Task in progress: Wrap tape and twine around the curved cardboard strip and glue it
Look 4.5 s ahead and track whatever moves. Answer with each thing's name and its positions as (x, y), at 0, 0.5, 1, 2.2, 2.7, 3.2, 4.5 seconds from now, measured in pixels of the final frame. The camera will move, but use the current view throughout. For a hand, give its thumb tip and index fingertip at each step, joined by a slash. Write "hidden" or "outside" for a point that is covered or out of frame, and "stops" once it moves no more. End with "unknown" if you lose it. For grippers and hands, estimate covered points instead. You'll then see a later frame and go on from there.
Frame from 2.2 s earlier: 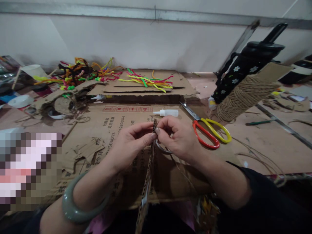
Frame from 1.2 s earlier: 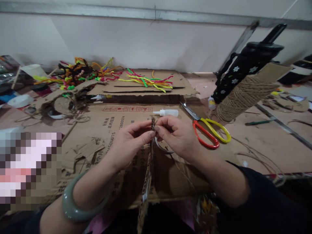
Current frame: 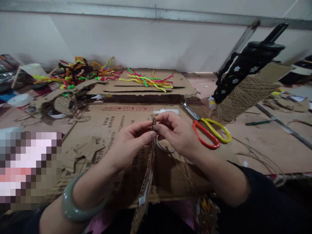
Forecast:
right hand: (153, 125)/(154, 123) (155, 125)/(154, 126) (153, 127)/(154, 126) (154, 125)/(153, 126) (155, 125)/(155, 127) (154, 126)/(154, 129) (155, 127)/(156, 130)

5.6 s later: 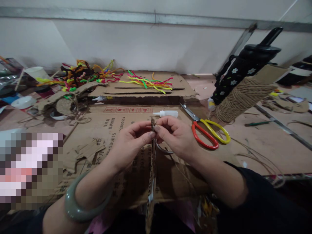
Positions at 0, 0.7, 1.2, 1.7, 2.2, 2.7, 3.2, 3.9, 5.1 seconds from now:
curved cardboard strip with white tape and twine: (153, 175) (153, 176) (153, 176) (153, 176) (153, 176) (153, 176) (151, 175) (147, 171) (147, 168)
left hand: (159, 134)/(157, 125) (160, 135)/(157, 126) (161, 135)/(158, 127) (160, 135)/(157, 126) (161, 135)/(159, 127) (159, 133)/(157, 125) (157, 129)/(155, 123) (152, 126)/(151, 120) (153, 126)/(151, 121)
right hand: (155, 127)/(155, 131) (155, 128)/(155, 131) (156, 129)/(158, 133) (155, 129)/(155, 131) (155, 129)/(158, 131) (155, 128)/(159, 131) (157, 126)/(149, 119) (157, 129)/(145, 122) (155, 126)/(149, 125)

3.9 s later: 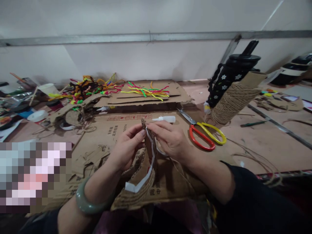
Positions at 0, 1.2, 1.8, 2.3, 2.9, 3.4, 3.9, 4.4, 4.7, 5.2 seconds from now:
curved cardboard strip with white tape and twine: (147, 172) (147, 169) (147, 158) (151, 162) (145, 159) (134, 167) (145, 171) (146, 173) (146, 176) (147, 178)
left hand: (150, 131)/(149, 126) (151, 131)/(150, 127) (150, 129)/(148, 125) (155, 137)/(154, 130) (143, 129)/(144, 124) (143, 128)/(142, 127) (139, 128)/(142, 134) (139, 129)/(140, 140) (139, 127)/(138, 141) (137, 124)/(137, 142)
right hand: (155, 134)/(144, 128) (153, 131)/(148, 131) (150, 130)/(148, 130) (153, 130)/(155, 132) (150, 138)/(156, 140) (148, 131)/(150, 132) (147, 135)/(147, 133) (146, 138)/(148, 136) (146, 140)/(148, 137) (146, 140)/(148, 137)

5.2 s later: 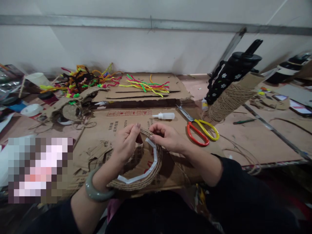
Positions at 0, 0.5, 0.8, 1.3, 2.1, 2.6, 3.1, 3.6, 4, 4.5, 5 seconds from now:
curved cardboard strip with white tape and twine: (150, 172) (150, 163) (151, 168) (151, 167) (152, 171) (154, 172) (156, 168) (155, 166) (153, 168) (152, 161) (155, 167)
left hand: (140, 122)/(140, 139) (150, 125)/(146, 136) (151, 128)/(148, 136) (150, 134)/(155, 129) (157, 141)/(163, 137) (160, 143)/(166, 139) (155, 134)/(155, 125) (155, 134)/(155, 124) (154, 134)/(156, 126) (155, 132)/(158, 130) (150, 132)/(150, 136)
right hand: (148, 138)/(150, 134) (152, 130)/(154, 127) (151, 132)/(154, 124) (152, 133)/(153, 126) (153, 136)/(153, 133) (154, 133)/(157, 135) (156, 132)/(155, 135) (156, 132)/(150, 131) (157, 133)/(148, 130) (156, 128)/(152, 128) (152, 131)/(150, 132)

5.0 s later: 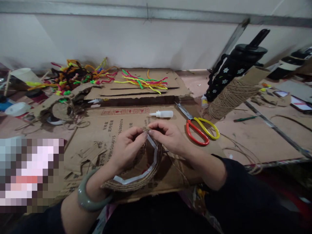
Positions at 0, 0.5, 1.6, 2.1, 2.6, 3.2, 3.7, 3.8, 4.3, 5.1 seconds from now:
curved cardboard strip with white tape and twine: (151, 171) (150, 170) (147, 170) (140, 162) (142, 167) (147, 169) stops
left hand: (147, 133)/(147, 136) (146, 131)/(146, 141) (150, 133)/(153, 126) (142, 124)/(146, 122) (141, 124)/(145, 118) (148, 131)/(147, 125) (150, 133)/(147, 126) stops
right hand: (148, 132)/(146, 132) (149, 132)/(148, 132) (163, 120)/(159, 117) unknown

